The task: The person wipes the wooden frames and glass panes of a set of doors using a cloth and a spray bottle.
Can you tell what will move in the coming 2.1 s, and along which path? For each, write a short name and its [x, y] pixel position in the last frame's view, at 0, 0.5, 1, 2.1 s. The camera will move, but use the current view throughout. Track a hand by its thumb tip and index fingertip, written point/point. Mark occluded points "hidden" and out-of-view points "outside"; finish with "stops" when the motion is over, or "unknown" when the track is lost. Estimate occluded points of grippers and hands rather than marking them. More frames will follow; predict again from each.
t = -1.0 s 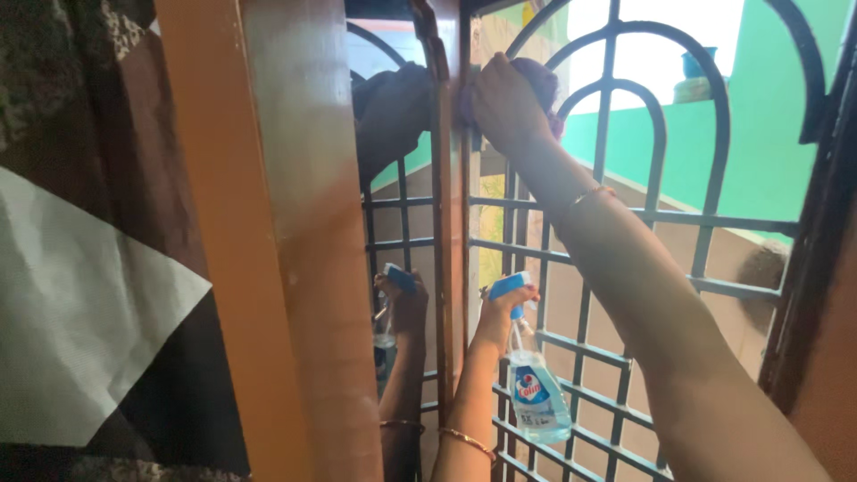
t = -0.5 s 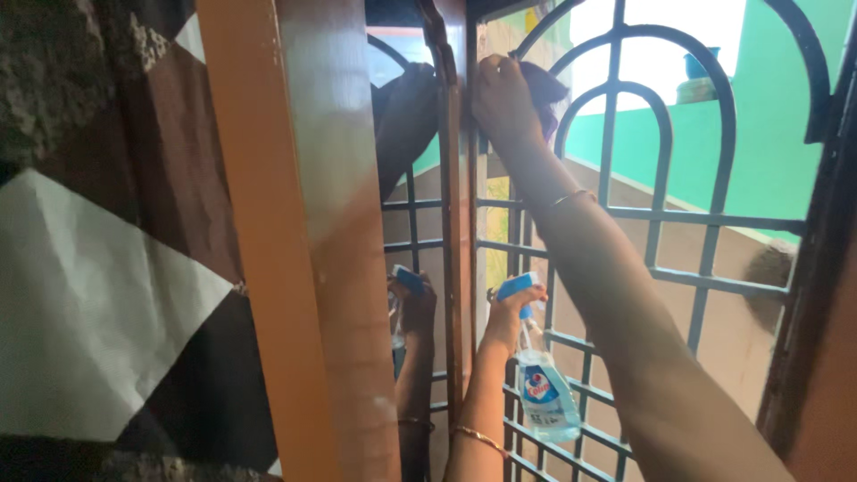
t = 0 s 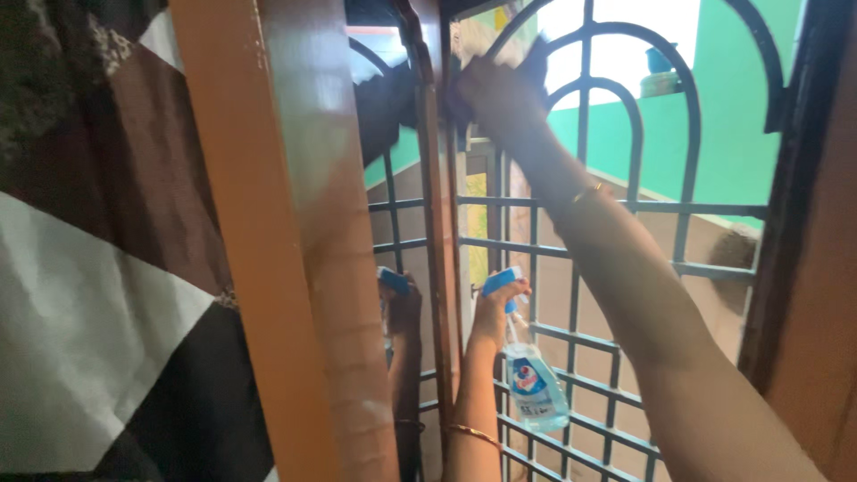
purple cloth: [509, 83] [511, 104] [539, 222] [532, 395]
clear spray bottle with blue trigger: [529, 368] [533, 372] [532, 389] outside
left hand: [522, 282]/[522, 281] [526, 285]/[529, 289] [543, 310]/[526, 304] [559, 428]/[558, 409]
right hand: [487, 103]/[476, 93] [484, 132]/[489, 114] [563, 229]/[553, 201] [589, 409]/[580, 392]

